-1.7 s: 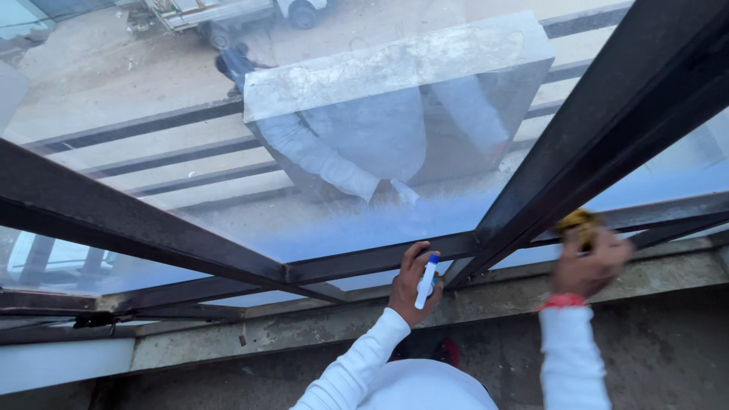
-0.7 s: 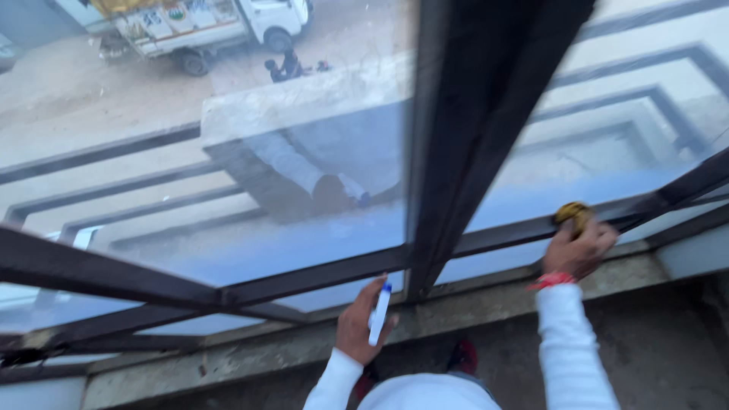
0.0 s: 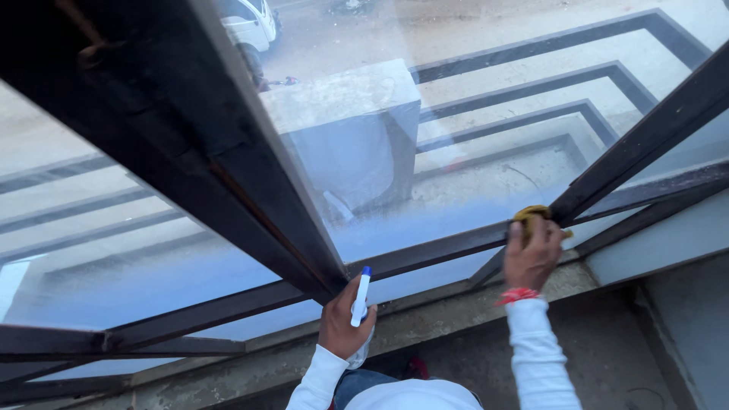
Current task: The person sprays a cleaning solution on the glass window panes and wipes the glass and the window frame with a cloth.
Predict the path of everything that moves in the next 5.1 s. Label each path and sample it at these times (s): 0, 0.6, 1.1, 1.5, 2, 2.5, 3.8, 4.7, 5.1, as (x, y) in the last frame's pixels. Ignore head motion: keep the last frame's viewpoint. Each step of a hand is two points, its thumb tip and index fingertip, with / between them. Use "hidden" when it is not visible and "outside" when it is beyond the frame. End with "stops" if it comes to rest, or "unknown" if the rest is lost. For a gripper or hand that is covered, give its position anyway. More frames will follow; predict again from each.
clear spray bottle with white and blue nozzle: (360, 310) (346, 315) (344, 317) (347, 318) (357, 316) (377, 314) (395, 298) (381, 296) (387, 296)
mustard yellow cloth: (534, 220) (496, 237) (435, 250) (506, 237) (423, 264) (477, 247) (544, 221) (494, 236) (479, 241)
left hand: (374, 306)/(363, 270) (362, 312)/(357, 274) (360, 313)/(356, 274) (362, 315)/(357, 276) (367, 309)/(360, 271) (386, 308)/(380, 272) (402, 295)/(385, 258) (385, 302)/(376, 264) (389, 302)/(380, 266)
right hand: (513, 226)/(532, 218) (493, 240)/(505, 228) (413, 268)/(439, 254) (496, 242)/(509, 230) (418, 274)/(426, 257) (473, 254)/(479, 242) (545, 235)/(544, 214) (488, 250)/(488, 228) (472, 264)/(470, 235)

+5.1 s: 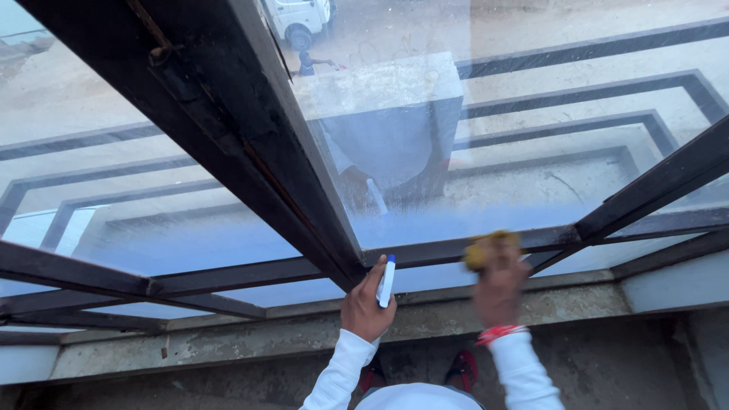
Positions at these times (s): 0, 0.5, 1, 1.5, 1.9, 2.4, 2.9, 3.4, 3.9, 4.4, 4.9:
clear spray bottle with white and blue nozzle: (386, 289) (383, 291) (381, 296) (357, 322) (359, 341) (357, 354) (360, 348) (410, 320) (416, 325) (374, 347) (358, 346)
mustard yellow cloth: (491, 249) (449, 259) (507, 251) (472, 258) (419, 266) (429, 269) (545, 264) (531, 244) (498, 253) (457, 257) (430, 203)
left hand: (387, 296)/(384, 259) (384, 299)/(384, 258) (382, 303)/(383, 263) (366, 319)/(361, 280) (367, 334)/(364, 301) (366, 347)/(366, 313) (370, 346)/(377, 310) (420, 318)/(429, 284) (423, 320)/(426, 289) (386, 337)/(377, 303) (370, 337)/(363, 305)
right hand: (480, 272)/(482, 241) (438, 284)/(437, 255) (464, 258)/(474, 244) (442, 279)/(445, 254) (392, 296)/(389, 270) (406, 295)/(406, 271) (495, 262)/(511, 247) (499, 254)/(514, 238) (468, 269)/(484, 250) (443, 271)/(448, 256) (422, 212)/(439, 194)

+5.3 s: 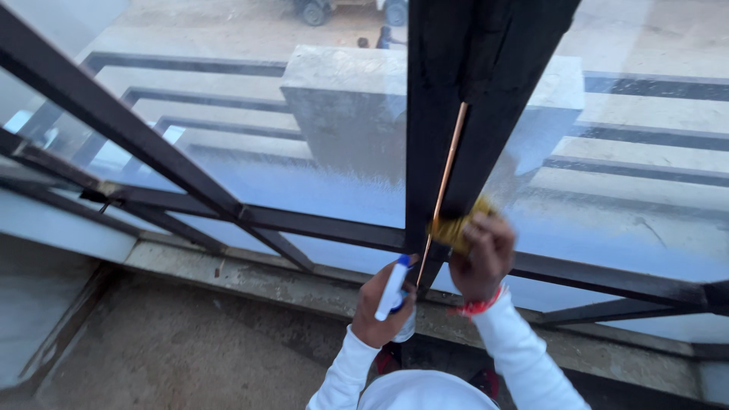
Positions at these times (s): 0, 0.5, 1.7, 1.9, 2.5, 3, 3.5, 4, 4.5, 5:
clear spray bottle with white and blue nozzle: (395, 300) (400, 304) (393, 293) (390, 299) (392, 328) (376, 323) (382, 316) (376, 301) (378, 298) (377, 311)
mustard yellow cloth: (461, 227) (475, 134) (423, 328) (424, 323) (444, 72) (411, 207) (457, 62) (428, 225) (433, 232) (435, 221)
left hand: (409, 294)/(411, 256) (417, 297)/(410, 256) (398, 276)/(389, 267) (395, 286)/(386, 278) (399, 313)/(390, 286) (386, 312)/(378, 281) (394, 310)/(390, 276) (390, 294)/(388, 261) (390, 295)/(387, 261) (391, 306)/(388, 273)
right hand: (468, 247)/(466, 228) (477, 160)/(489, 148) (428, 337)/(422, 319) (432, 334)/(424, 317) (436, 98)/(447, 68) (413, 221)/(407, 209) (439, 98)/(457, 53) (436, 227)/(451, 211) (438, 231)/(442, 224) (423, 236)/(424, 215)

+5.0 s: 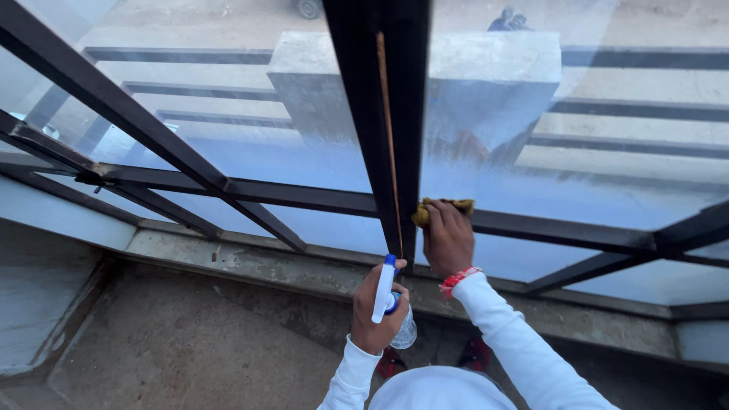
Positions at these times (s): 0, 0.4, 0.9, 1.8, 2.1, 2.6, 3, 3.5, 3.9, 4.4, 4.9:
clear spray bottle with white and blue nozzle: (390, 301) (387, 311) (423, 323) (506, 277) (527, 238) (573, 211) (571, 219) (625, 222) (636, 214) (637, 224) (636, 228)
mustard yellow cloth: (442, 210) (479, 220) (510, 233) (646, 241) (634, 247) outside outside outside outside outside outside
left hand: (403, 295)/(399, 263) (402, 305)/(398, 273) (433, 323)/(438, 286) (522, 264)/(527, 233) (549, 221)/(550, 187) (595, 211)/(587, 163) (599, 214)/(590, 186) (654, 223)/(637, 216) (664, 222)/(649, 211) (666, 227)/(648, 215) (668, 231)/(651, 217)
right hand: (430, 225)/(431, 203) (477, 234)/(479, 219) (491, 245)/(500, 229) (627, 241)/(688, 236) (621, 240)/(683, 241) outside outside outside (710, 201)/outside outside outside

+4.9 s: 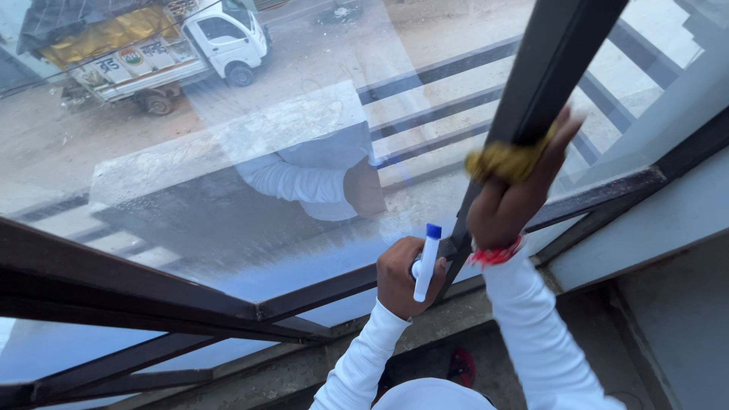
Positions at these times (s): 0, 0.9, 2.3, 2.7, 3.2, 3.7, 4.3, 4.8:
clear spray bottle with white and blue nozzle: (424, 266) (417, 260) (422, 254) (421, 264) (418, 278) (424, 278) (437, 268) (465, 267)
mustard yellow cloth: (507, 161) (541, 128) (467, 250) (487, 234) (517, 221) (563, 205) (577, 215) (532, 228)
left hand: (444, 260)/(430, 251) (439, 255)/(430, 250) (440, 248)/(430, 235) (444, 259)/(423, 212) (441, 265)/(426, 227) (447, 263)/(426, 227) (462, 256)/(443, 218) (488, 254)/(469, 218)
right hand: (502, 160)/(577, 125) (531, 134)/(566, 123) (474, 249)/(481, 240) (492, 247)/(493, 220) (528, 225)/(532, 206) (561, 218)/(571, 206) (581, 224)/(592, 206) (545, 242)/(545, 222)

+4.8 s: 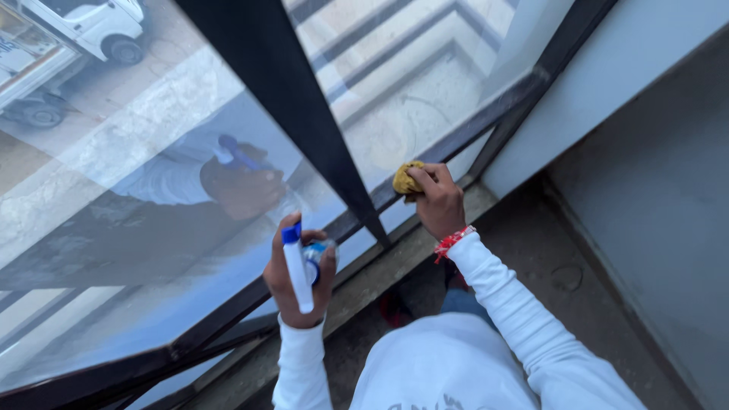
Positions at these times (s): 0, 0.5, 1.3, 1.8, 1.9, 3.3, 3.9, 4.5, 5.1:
clear spray bottle with white and blue nozzle: (305, 266) (325, 259) (467, 231) (427, 271) (414, 279) (372, 275) (380, 270) (390, 265) (386, 263)
mustard yellow cloth: (410, 179) (526, 86) (509, 211) (542, 88) (525, 93) (553, 16) (513, 44) (458, 114) (417, 125)
left hand: (331, 243)/(296, 213) (349, 241)/(314, 213) (480, 238)/(484, 208) (439, 272)/(435, 245) (427, 276)/(417, 247) (388, 267)/(375, 239) (396, 267)/(385, 234) (407, 260)/(396, 227) (403, 262)/(391, 227)
right hand: (427, 189)/(419, 169) (527, 102)/(530, 79) (514, 221)/(518, 202) (536, 104)/(554, 85) (507, 109)/(523, 92) (525, 31)/(549, 18) (501, 58)/(520, 46) (465, 123)/(466, 108) (441, 125)/(446, 105)

